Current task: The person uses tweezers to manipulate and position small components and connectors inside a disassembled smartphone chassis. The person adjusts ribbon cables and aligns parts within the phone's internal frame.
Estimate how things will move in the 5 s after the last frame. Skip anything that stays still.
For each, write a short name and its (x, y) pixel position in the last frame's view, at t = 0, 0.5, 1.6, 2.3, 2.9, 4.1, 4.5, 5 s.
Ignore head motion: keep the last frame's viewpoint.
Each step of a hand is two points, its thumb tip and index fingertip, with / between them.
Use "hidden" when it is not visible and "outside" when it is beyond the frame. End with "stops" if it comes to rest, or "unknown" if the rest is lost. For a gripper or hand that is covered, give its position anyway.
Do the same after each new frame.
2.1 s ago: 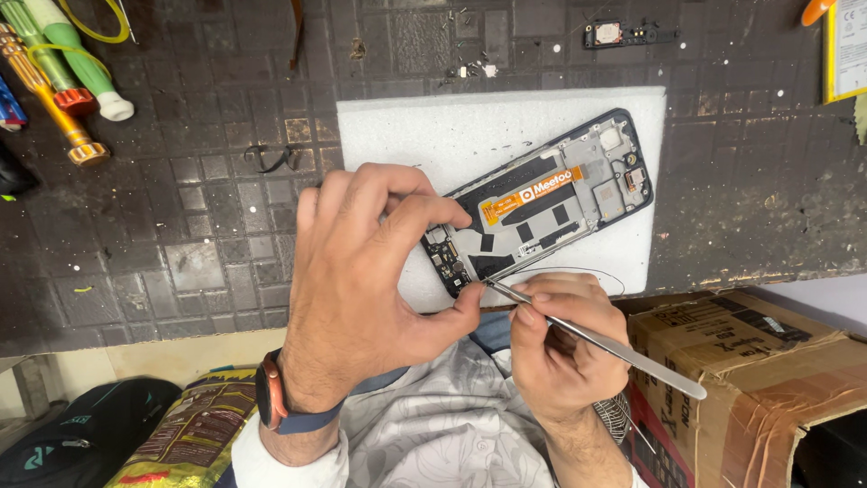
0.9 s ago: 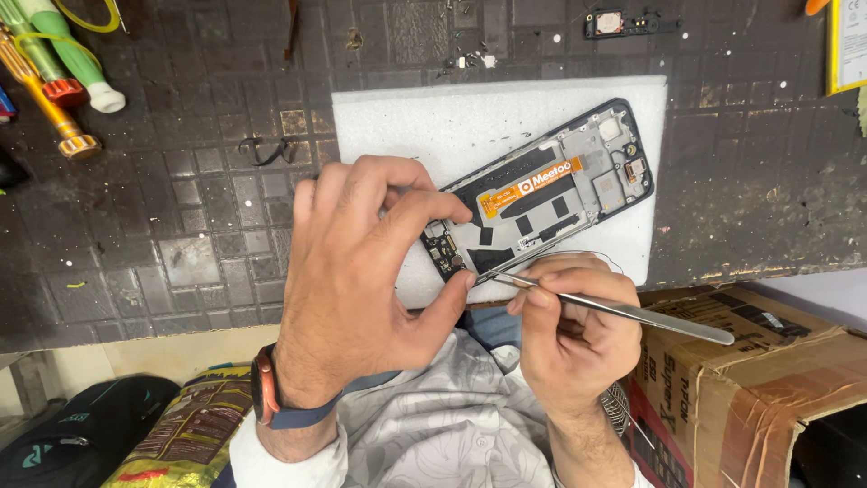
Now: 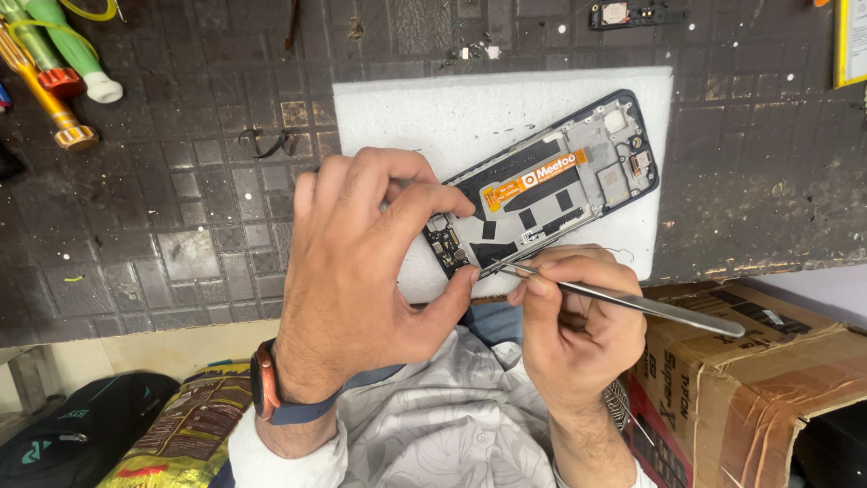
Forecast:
metal tweezers: (623, 298) (629, 298) (652, 296) (677, 297) (715, 226) (723, 224) (727, 232) (734, 226)
thin black antenna cable: (591, 247) (591, 245) (590, 237) (594, 229) hidden hidden hidden hidden
left hand: (461, 275)/(461, 211) (461, 272)/(460, 208) (464, 274)/(460, 209) (464, 273)/(462, 210) (477, 285)/(461, 214) (478, 282)/(464, 210) (467, 282)/(458, 166) (460, 274)/(451, 157)
right hand: (538, 272)/(559, 263) (551, 272)/(570, 264) (569, 263)/(587, 254) (591, 249)/(610, 241) (603, 224)/(626, 215) (621, 215)/(636, 213) (628, 223)/(640, 220) (650, 215)/(654, 212)

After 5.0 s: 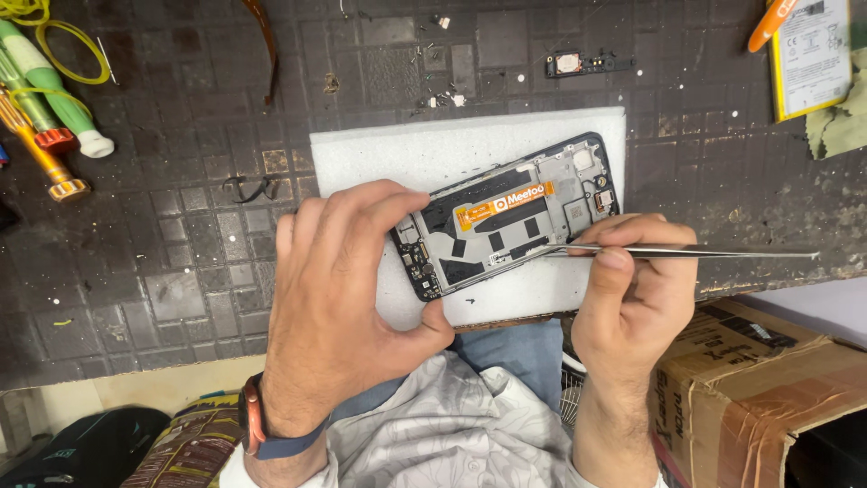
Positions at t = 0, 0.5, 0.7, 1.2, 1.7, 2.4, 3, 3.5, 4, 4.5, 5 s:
metal tweezers: (681, 252) (681, 252) (680, 252) (686, 254) (690, 256) (699, 255) (708, 258) (721, 263) (712, 260) stops
left hand: (433, 305)/(417, 200) (435, 304)/(422, 203) (435, 305)/(422, 204) (435, 307)/(423, 207) (435, 304)/(423, 205) (436, 307)/(425, 205) (436, 308)/(427, 206) (437, 306)/(428, 206) (435, 307)/(440, 218) (516, 322)/(545, 263) (526, 314)/(552, 252)
right hand: (605, 244)/(612, 240) (596, 241)/(603, 241) (593, 241)/(600, 240) (611, 242)/(617, 243) (603, 240)/(612, 240) (613, 239)/(623, 237) (630, 237)/(635, 238) (653, 247)/(649, 246) (634, 237)/(637, 238) (628, 240)/(635, 243) (641, 241)/(643, 246)

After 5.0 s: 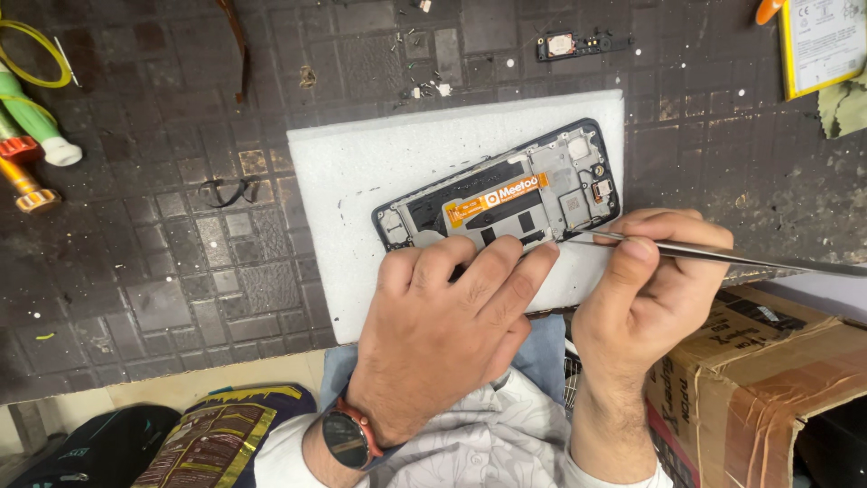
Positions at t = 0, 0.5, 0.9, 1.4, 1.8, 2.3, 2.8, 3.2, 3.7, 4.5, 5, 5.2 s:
metal tweezers: (717, 253) (711, 247) (713, 252) (731, 261) (724, 261) (710, 267) (701, 264) (703, 264) (717, 231) (705, 244) (693, 242) (697, 243)
left hand: (520, 309)/(544, 244) (524, 305)/(550, 241) (533, 297)/(561, 237) (540, 282)/(562, 219) (533, 291)/(558, 214) (527, 282)/(557, 212) (526, 276)/(556, 212) (521, 271)/(551, 202) (533, 286)/(554, 219) (451, 302)/(418, 183) stops
right hand: (639, 230)/(642, 235) (626, 220)/(637, 225) (636, 221)/(647, 223) (652, 228)/(660, 233) (646, 233)/(656, 236) (628, 240)/(638, 239) (619, 233)/(635, 233) (616, 231)/(634, 234) (620, 219)/(633, 220) (615, 225)/(626, 223) (601, 227)/(611, 225) (598, 224)/(609, 223)

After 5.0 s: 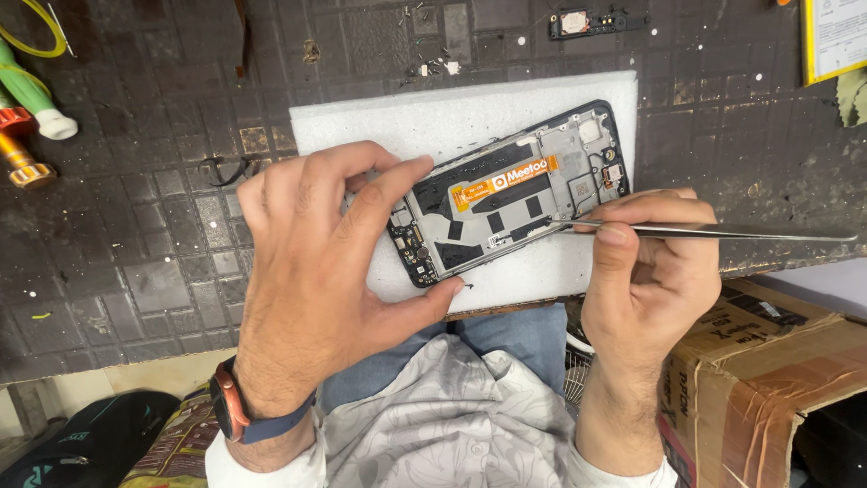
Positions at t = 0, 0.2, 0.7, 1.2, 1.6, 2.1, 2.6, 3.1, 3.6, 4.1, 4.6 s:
metal tweezers: (704, 232) (708, 234) (702, 233) (704, 228) (708, 233) (698, 243) (699, 234) (698, 235) (697, 257) (688, 250) (684, 249)
left hand: (452, 290)/(423, 169) (451, 289)/(424, 168) (453, 289)/(424, 169) (454, 288)/(424, 168) (454, 289)/(424, 169) (452, 283)/(422, 168) (455, 286)/(422, 166) (456, 288)/(422, 166) (455, 288)/(421, 166) (448, 291)/(419, 170) (432, 293)/(424, 170)
right hand: (609, 216)/(618, 214) (606, 213)/(617, 213) (602, 220)/(617, 211) (592, 218)/(604, 214) (601, 226)/(610, 218) (605, 247)/(610, 220) (603, 227)/(620, 217) (591, 223)/(610, 213) (576, 232)/(588, 227) (605, 242)/(598, 230) (610, 243)/(611, 230)

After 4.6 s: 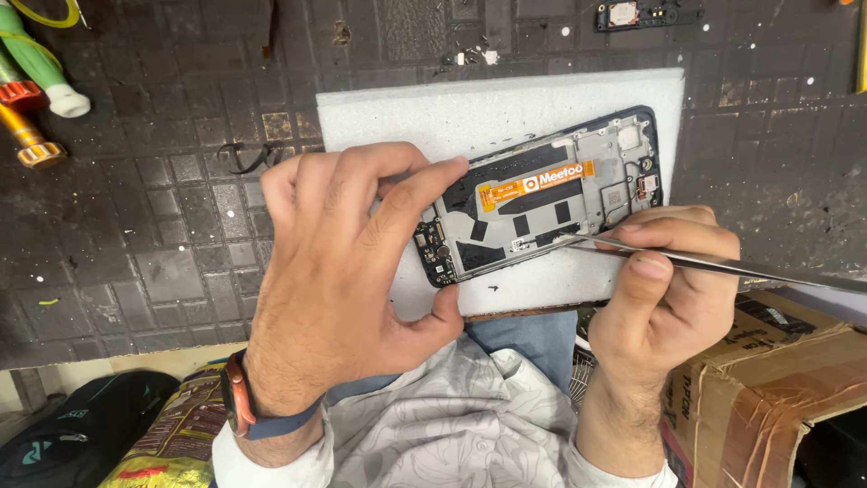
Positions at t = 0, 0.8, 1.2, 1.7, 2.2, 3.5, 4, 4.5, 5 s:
metal tweezers: (721, 264) (665, 299) (637, 291) (636, 309) (632, 286) (620, 302) (620, 303) (601, 316) (601, 315)
right hand: (645, 254)/(640, 239) (616, 287)/(621, 277) (582, 276)/(594, 266) (565, 285)/(584, 277) (573, 270)/(584, 264) (554, 285)/(574, 278) (551, 286)/(571, 275) (535, 297)/(556, 288) (536, 295)/(558, 288)

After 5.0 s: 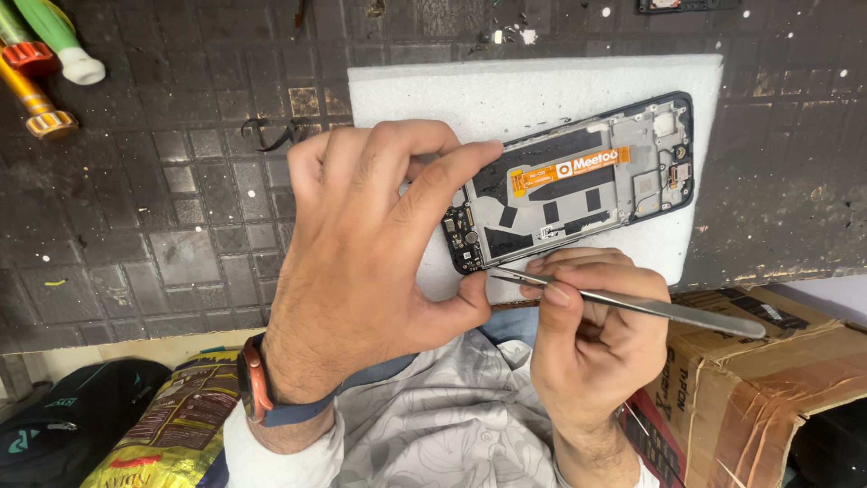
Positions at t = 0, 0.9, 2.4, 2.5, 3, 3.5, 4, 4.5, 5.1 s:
metal tweezers: (627, 301) (654, 295) (680, 280) (680, 279) (676, 278) (671, 278) (673, 280) (756, 247) (776, 239)
right hand: (560, 280)/(582, 273) (597, 276)/(616, 267) (610, 256)/(624, 256) (608, 257)/(622, 255) (599, 254)/(613, 252) (597, 254)/(609, 255) (592, 252)/(612, 249) (664, 218)/(685, 225) (730, 212)/(737, 223)

